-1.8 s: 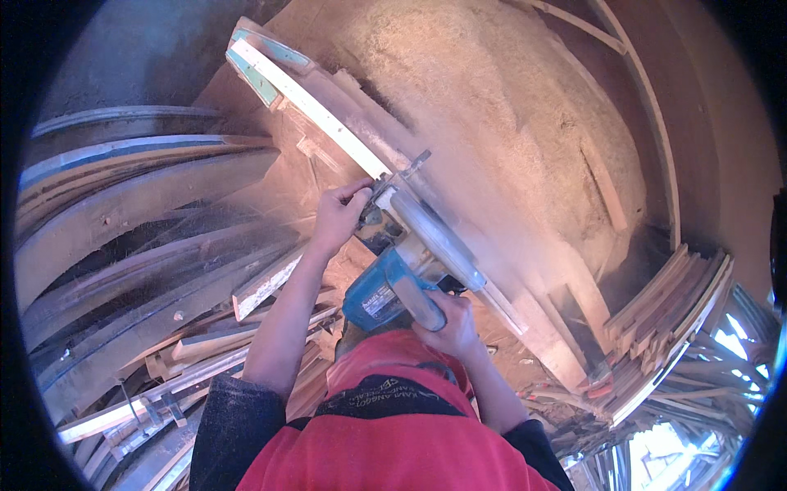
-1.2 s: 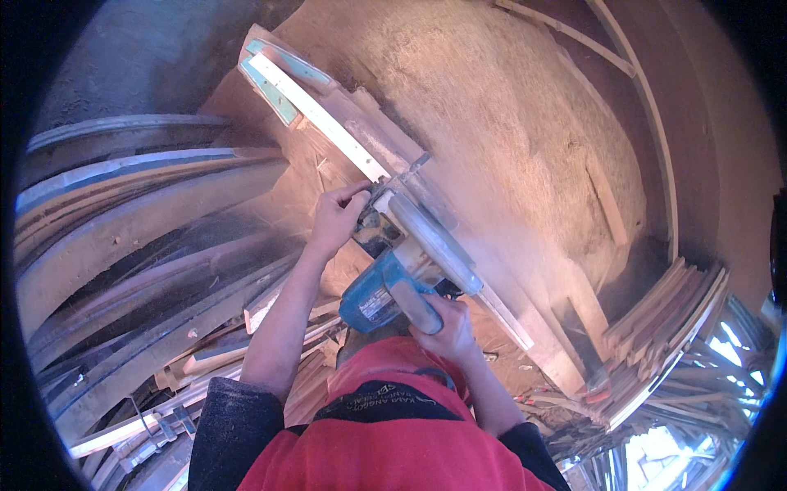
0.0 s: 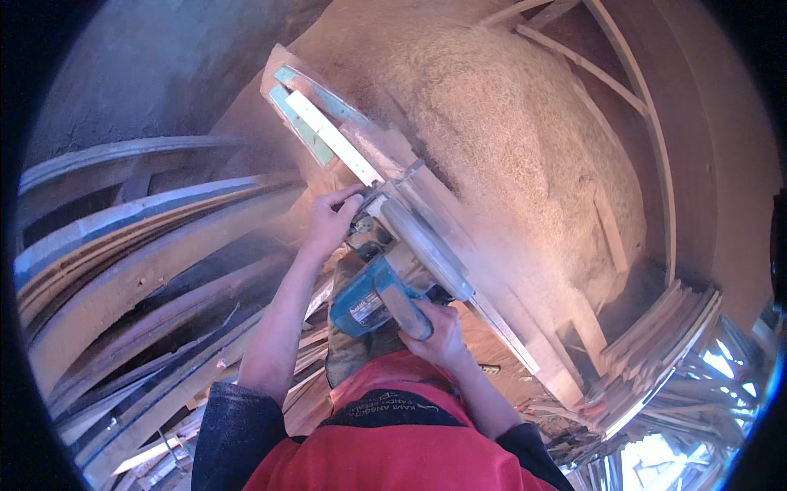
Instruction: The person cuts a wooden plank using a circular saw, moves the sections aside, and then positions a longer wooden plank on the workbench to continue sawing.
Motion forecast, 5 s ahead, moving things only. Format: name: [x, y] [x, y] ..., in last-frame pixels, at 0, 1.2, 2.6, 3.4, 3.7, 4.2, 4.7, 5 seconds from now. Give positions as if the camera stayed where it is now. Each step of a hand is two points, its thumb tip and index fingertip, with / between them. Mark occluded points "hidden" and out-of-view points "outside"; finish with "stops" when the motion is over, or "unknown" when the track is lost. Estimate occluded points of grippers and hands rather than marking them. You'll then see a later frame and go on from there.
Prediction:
blue circular saw: [396, 264] [347, 215] [292, 155] [209, 101] [491, 299] [498, 479] [482, 488] [525, 466]
left hand: [359, 198]/[361, 190] [315, 157]/[320, 151] [261, 106]/[266, 95] [126, 47]/[137, 38] [231, 165]/[231, 148] [471, 347]/[486, 335] [479, 326]/[513, 318] [474, 324]/[501, 309]
right hand: [402, 332]/[407, 303] [351, 296]/[358, 264] [277, 230]/[285, 194] [195, 180]/[203, 146] [442, 368]/[480, 348] [476, 479]/[484, 477] [460, 490]/[472, 490] [500, 471]/[507, 472]

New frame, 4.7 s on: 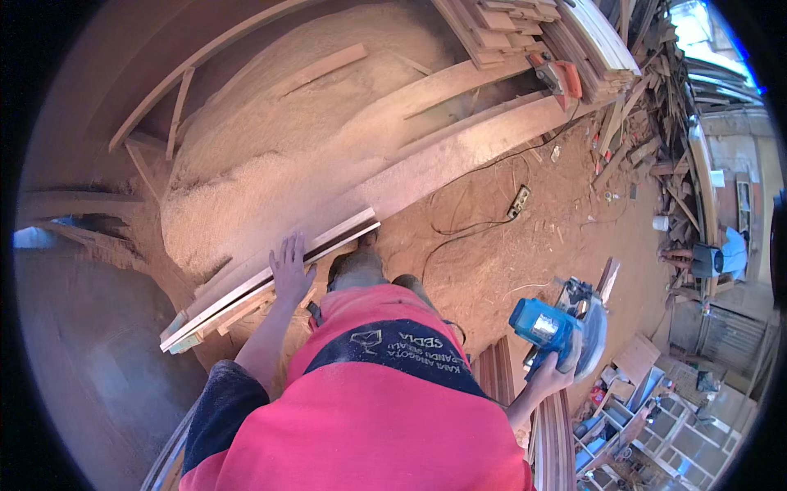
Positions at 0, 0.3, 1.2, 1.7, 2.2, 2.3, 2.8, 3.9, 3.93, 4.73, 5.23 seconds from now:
blue circular saw: [566, 329] [566, 244] [472, 136] [483, 133] [487, 126] stops
pale wooden plank: [264, 275] [264, 275] [264, 275] [264, 275] [264, 275] [264, 275] [255, 282] [449, 92] [479, 80] [668, 62] [606, 12]
thin pale wooden plank: [266, 286] [266, 286] [266, 286] [266, 286] [266, 286] [266, 286] [265, 293] [296, 261] [295, 260] [372, 215] [378, 244]
left hand: [313, 267]/[302, 236] [316, 270]/[307, 240] [411, 289]/[382, 293] [409, 272]/[392, 277] [368, 265]/[358, 272] [351, 268]/[344, 275] [288, 273]/[291, 281] [283, 263]/[285, 265] [283, 259]/[284, 263] [364, 215]/[358, 219] [376, 249]/[363, 246]
right hand: [557, 357]/[577, 337] [559, 286]/[575, 272] [491, 157]/[478, 145] [511, 141]/[498, 129] [473, 143]/[456, 126] [427, 175]/[410, 163] [381, 213]/[371, 204] [578, 154]/[588, 136] [596, 155]/[605, 142] [682, 121]/[675, 120] [642, 63]/[635, 65]

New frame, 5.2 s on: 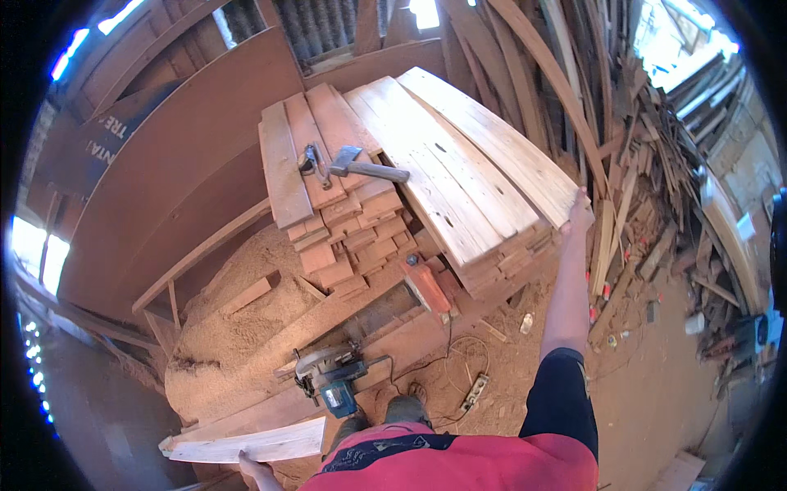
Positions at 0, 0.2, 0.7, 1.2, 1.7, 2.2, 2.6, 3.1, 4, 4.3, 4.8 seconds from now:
pale wooden plank: [498, 137] [494, 133] [489, 127] [479, 119] stops
thin pale wooden plank: [246, 447] [255, 453] [242, 449] [215, 415] [246, 258] [566, 312] [617, 330] [661, 195] hidden hidden hidden
left hand: [238, 450]/[242, 444] [243, 458]/[247, 451] [232, 455]/[236, 449] [219, 422]/[219, 418] [309, 344]/[307, 336] [477, 445]/[484, 432] [550, 415]/[558, 401] [520, 326]/[522, 303] [323, 456]/[321, 448] outside outside
right hand: [580, 187]/[576, 193] [574, 177]/[573, 191] [556, 176]/[563, 203] [542, 201]/[562, 191] [409, 393]/[420, 391] [462, 475]/[448, 472] [492, 453]/[484, 449] [634, 217]/[630, 216] [402, 422]/[407, 417] [304, 429]/[306, 420] [272, 325]/[270, 308]

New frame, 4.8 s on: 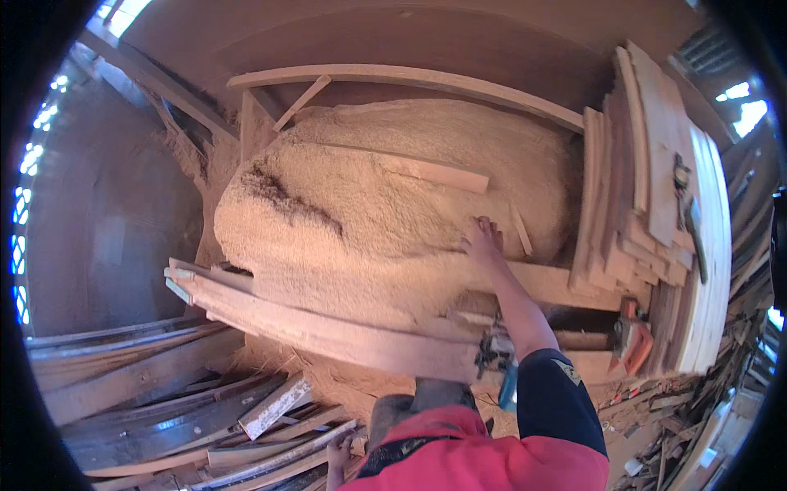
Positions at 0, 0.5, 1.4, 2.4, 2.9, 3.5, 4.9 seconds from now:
thick reddish wooden plank: [412, 168] [405, 166] [359, 226] [369, 282] [293, 328] [285, 349] [278, 332]
left hand: [348, 438]/[348, 435] [348, 455]/[346, 452] [332, 313]/[346, 311] [362, 233]/[381, 225] [264, 299]/[273, 282] [258, 346]/[265, 349] [259, 311]/[242, 328]
right hand: [462, 242]/[472, 219] [477, 191]/[475, 170] [446, 278]/[468, 265] [421, 475]/[456, 455] [451, 439]/[479, 414] [444, 376]/[453, 362] [435, 373]/[447, 365]

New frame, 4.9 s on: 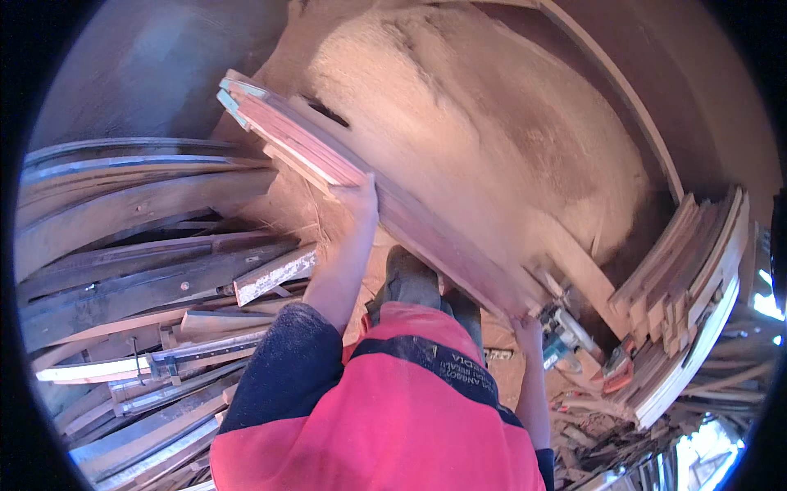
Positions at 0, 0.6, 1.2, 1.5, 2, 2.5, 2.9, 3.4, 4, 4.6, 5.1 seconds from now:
blue circular saw: [562, 336] [562, 336] [565, 345] [574, 357] [541, 356] [535, 352] [535, 351] [535, 351] [533, 349] stops
thick reddish wooden plank: [375, 203] [418, 218] stops
left hand: [370, 171]/[330, 179] [478, 252]/[468, 226] [446, 365]/[437, 358] [474, 340]/[464, 334] [515, 312]/[489, 302] [514, 313]/[484, 301] [514, 312]/[485, 301] [512, 310]/[484, 299] [508, 307]/[482, 296] [505, 305]/[478, 294] [502, 302]/[479, 293]
right hand: [512, 318]/[518, 315] [574, 380]/[589, 367] [561, 367]/[565, 352] [564, 380]/[570, 362] [546, 392]/[550, 375] [544, 383]/[545, 368] [541, 385]/[543, 368] [540, 385]/[543, 371] [538, 384]/[540, 368] stops

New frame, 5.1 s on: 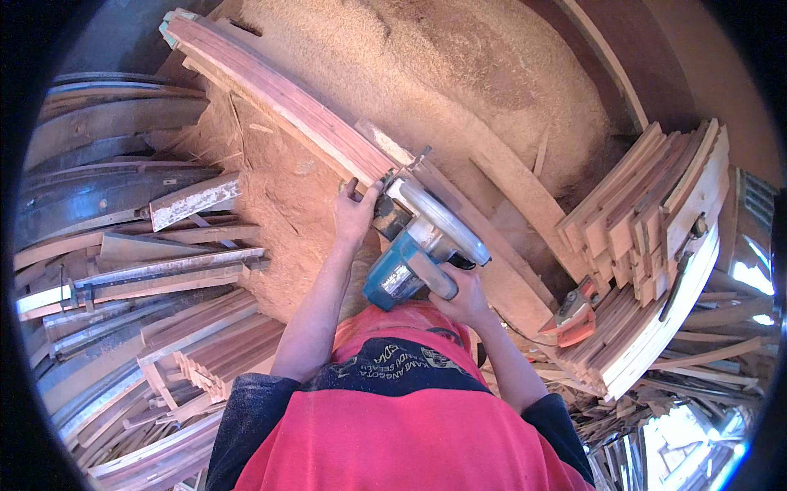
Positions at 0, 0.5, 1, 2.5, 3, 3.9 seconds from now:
blue circular saw: [421, 241] [415, 236] [408, 230] [387, 214] [379, 207] [365, 196]
left hand: [379, 184]/[358, 182] [372, 179]/[350, 178] [366, 174]/[346, 173] [346, 156]/[328, 158] [338, 150]/[321, 152] [326, 141]/[310, 145]
right hand: [432, 295]/[433, 273] [426, 290]/[426, 268] [419, 285]/[419, 261] [395, 267]/[397, 241] [386, 261]/[389, 234] [371, 250]/[373, 224]

